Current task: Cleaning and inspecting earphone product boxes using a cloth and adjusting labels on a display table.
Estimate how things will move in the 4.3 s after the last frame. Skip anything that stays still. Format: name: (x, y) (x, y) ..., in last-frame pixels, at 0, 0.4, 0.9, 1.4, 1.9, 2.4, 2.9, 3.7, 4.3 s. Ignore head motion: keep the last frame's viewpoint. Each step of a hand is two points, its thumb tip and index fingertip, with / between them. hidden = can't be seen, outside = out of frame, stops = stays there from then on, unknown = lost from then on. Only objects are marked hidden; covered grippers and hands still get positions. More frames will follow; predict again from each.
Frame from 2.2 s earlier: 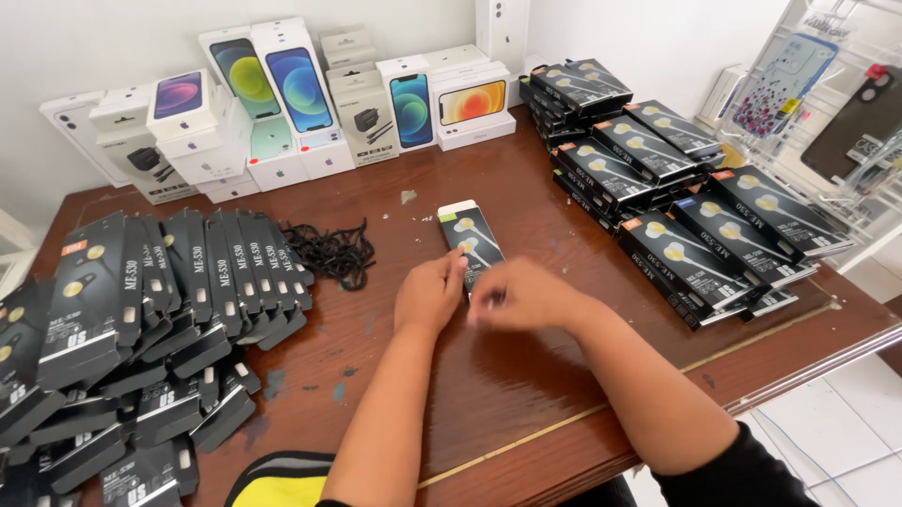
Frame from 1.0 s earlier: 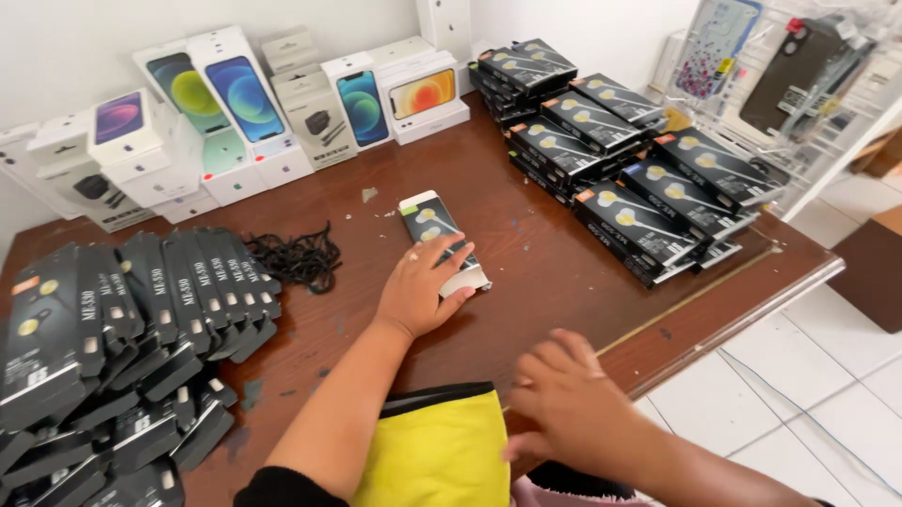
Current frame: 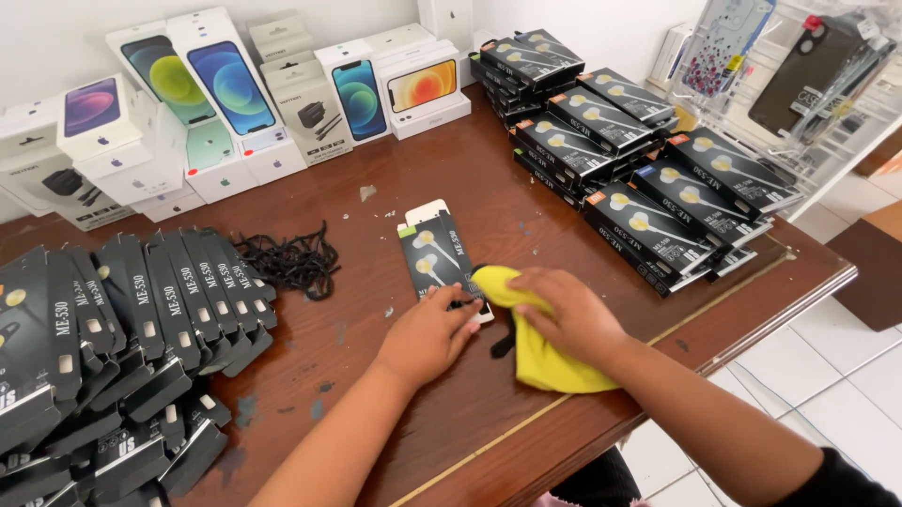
flattened black earphone box with green label: (441, 261) (439, 262) (439, 263) (442, 269) (443, 272) (438, 276) (436, 280) (445, 281) (442, 274)
yellow cloth with black trim: (543, 338) (494, 281) (500, 291) (566, 351) (565, 350) (526, 345) (460, 254) (511, 457) (503, 442)
left hand: (473, 327)/(476, 307) (481, 344)/(478, 318) (478, 335)/(474, 319) (480, 317)/(478, 304) (453, 319)/(411, 275) (475, 349)/(467, 321) (467, 342)/(470, 317) (445, 315)/(457, 298) (444, 310)/(422, 285)
right hand: (520, 307)/(512, 287) (471, 257)/(461, 247) (478, 273)/(465, 261) (538, 333)/(527, 321) (538, 332)/(529, 314) (496, 314)/(481, 299) (448, 232)/(430, 225) (477, 477)/(452, 463) (466, 298)/(465, 246)

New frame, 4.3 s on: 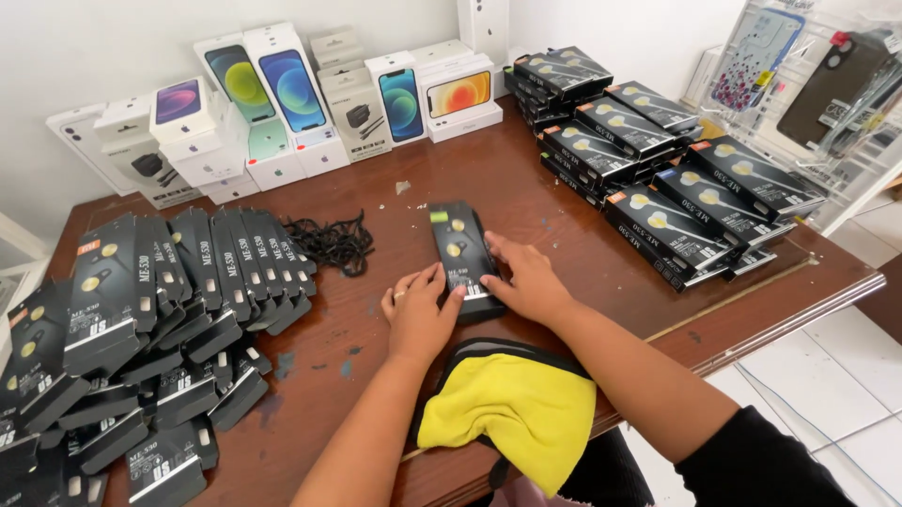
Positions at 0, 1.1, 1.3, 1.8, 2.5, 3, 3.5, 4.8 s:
flattened black earphone box with green label: (464, 258) (451, 211) (451, 215) (469, 213) (225, 176) (128, 292) (144, 301) (99, 275)
left hand: (463, 289)/(445, 267) (483, 297)/(458, 245) (451, 276)/(424, 231) (469, 280)/(452, 239) (241, 246)/(178, 202) (152, 322)/(123, 306) (164, 333)/(139, 319) (504, 235)/(494, 210)
right hand: (485, 282)/(487, 235) (480, 271)/(472, 230) (478, 275)/(480, 223) (489, 266)/(498, 208) (270, 256)/(259, 179) (145, 325)/(143, 277) (161, 329)/(158, 290) (510, 242)/(504, 220)

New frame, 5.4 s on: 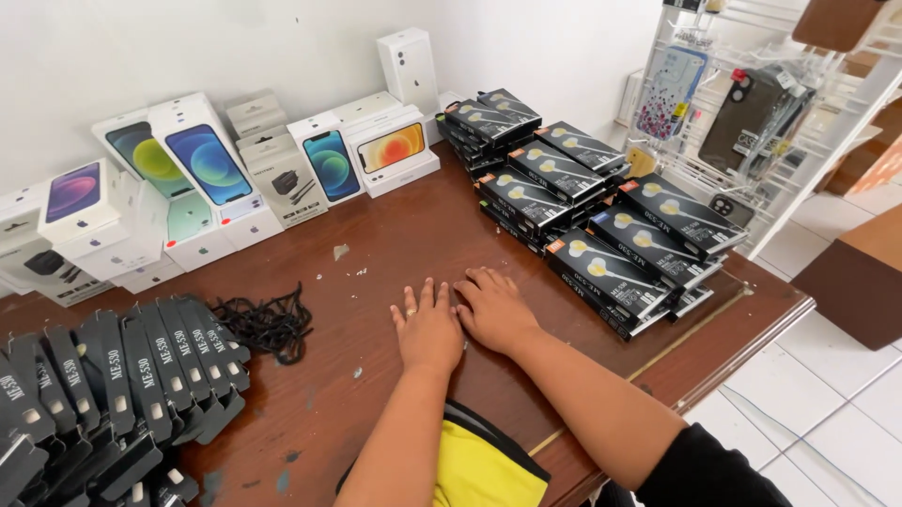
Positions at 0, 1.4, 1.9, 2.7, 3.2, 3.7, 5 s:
black earphone box with orange label and cord loop: (681, 214) (669, 205) (675, 160) (438, 241) (411, 244) (421, 243) (450, 245)
left hand: (451, 312)/(444, 287) (702, 260)/(657, 226) (664, 248)/(642, 199) (438, 302)/(420, 266) (418, 300)/(395, 267) (431, 299)/(406, 267) (442, 296)/(431, 268)
right hand: (460, 310)/(459, 288) (678, 202)/(699, 182) (669, 200)/(693, 158) (450, 292)/(466, 232) (443, 288)/(451, 230) (451, 288)/(455, 245) (442, 289)/(469, 235)

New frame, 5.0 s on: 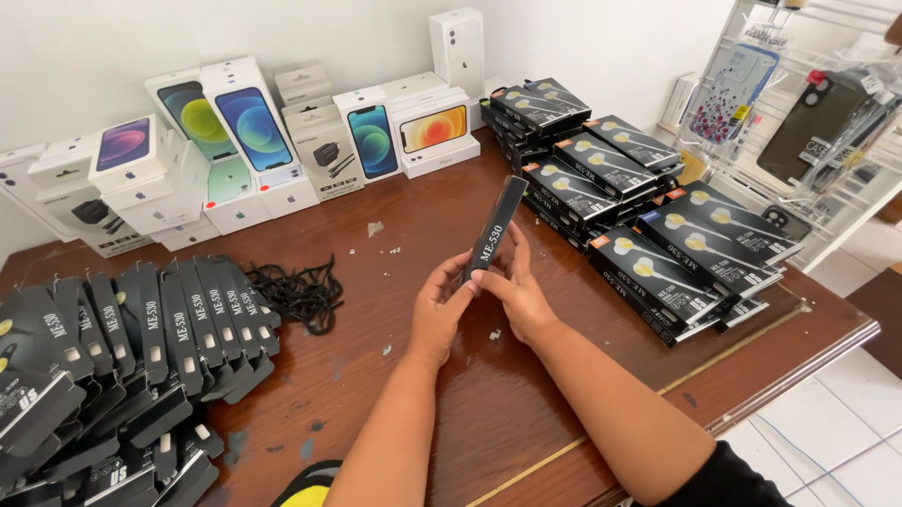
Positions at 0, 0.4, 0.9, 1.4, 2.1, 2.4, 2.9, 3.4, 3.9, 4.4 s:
black earphone box with orange label and cord loop: (496, 230) (509, 242) (521, 254) (511, 250) (510, 249) (517, 253) (513, 252) (502, 256) (491, 267) (501, 284)
left hand: (480, 281)/(471, 252) (487, 293)/(479, 261) (498, 304)/(491, 268) (484, 293)/(451, 241) (483, 293)/(448, 241) (488, 297)/(451, 243) (490, 298)/(443, 241) (495, 301)/(462, 238) (490, 302)/(462, 238) (483, 299)/(469, 238)
right hand: (481, 274)/(511, 223) (504, 248)/(538, 202) (571, 215)/(590, 188) (538, 225)/(559, 197) (524, 231)/(566, 199) (570, 209)/(600, 196) (573, 209)/(557, 199) (540, 259)/(527, 191) (509, 301)/(506, 201) (525, 280)/(504, 219)

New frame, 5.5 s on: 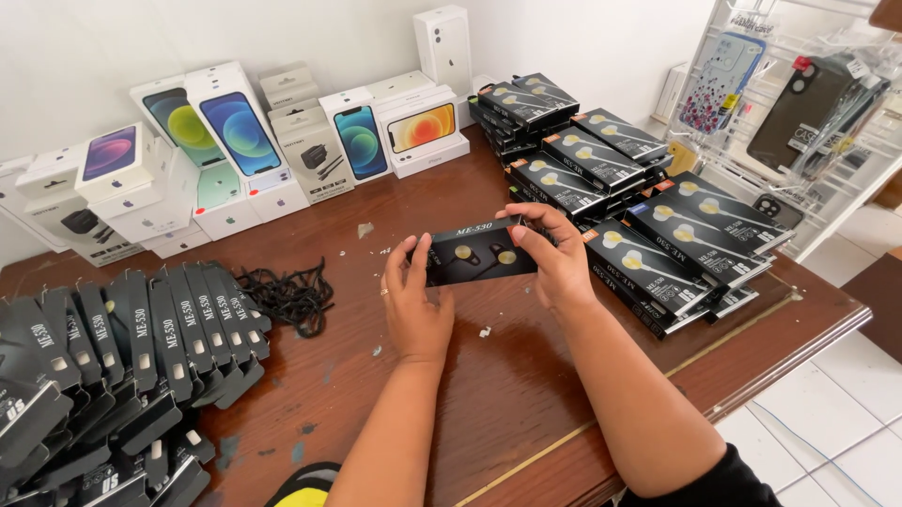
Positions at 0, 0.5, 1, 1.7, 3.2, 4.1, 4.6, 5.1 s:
black earphone box with orange label and cord loop: (479, 252) (487, 249) (498, 247) (504, 238) (506, 240) (532, 254) (529, 251) (507, 240)
left hand: (439, 290)/(426, 237) (457, 285)/(407, 233) (442, 273)/(421, 247) (457, 278)/(436, 258) (449, 278)/(441, 269) (499, 317)/(480, 292) (499, 312)/(477, 268) (486, 299)/(460, 263)
right hand: (510, 232)/(506, 207) (541, 214)/(535, 200) (558, 209)/(555, 190) (568, 203)/(564, 191) (534, 211)/(596, 209) (597, 203)/(575, 178) (598, 205)/(572, 164) (546, 208)/(516, 208)

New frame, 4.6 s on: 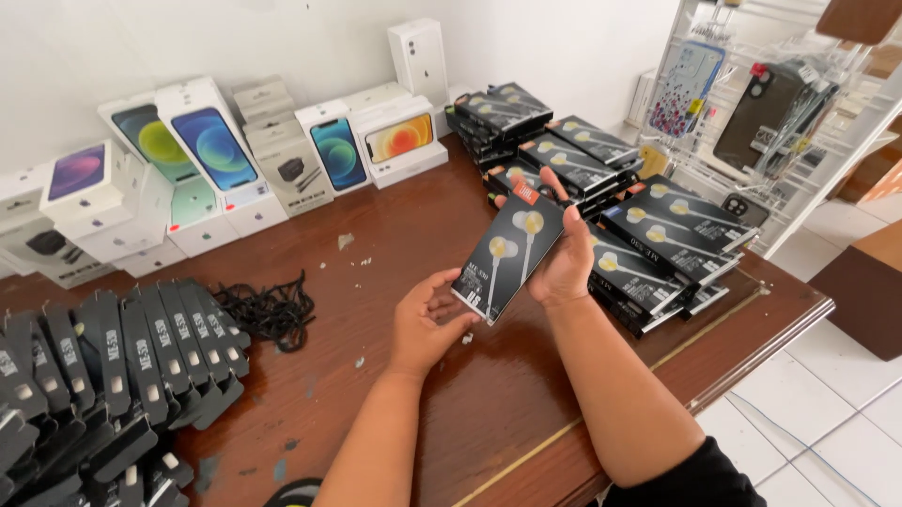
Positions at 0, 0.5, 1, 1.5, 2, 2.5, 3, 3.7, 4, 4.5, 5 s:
black earphone box with orange label and cord loop: (507, 255) (487, 244) (462, 259) (445, 248) (445, 244) (433, 267) (399, 267) (396, 269) (396, 270) (405, 268) (422, 265)
left hand: (482, 316)/(459, 273) (468, 304)/(442, 269) (436, 285)/(431, 266) (430, 282)/(419, 268) (429, 278)/(398, 250) (449, 281)/(392, 243) (438, 282)/(410, 243) (430, 284)/(417, 245) (431, 287)/(426, 247) (436, 290)/(404, 243) (438, 291)/(404, 243)
right hand: (571, 208)/(546, 169) (523, 212)/(494, 213) (484, 237)/(463, 265) (467, 249)/(457, 246) (456, 264)/(456, 236) (444, 296)/(432, 270) (453, 284)/(453, 228) (449, 283)/(456, 221) (454, 285)/(466, 214) (448, 281)/(477, 203) (466, 246)/(513, 190)

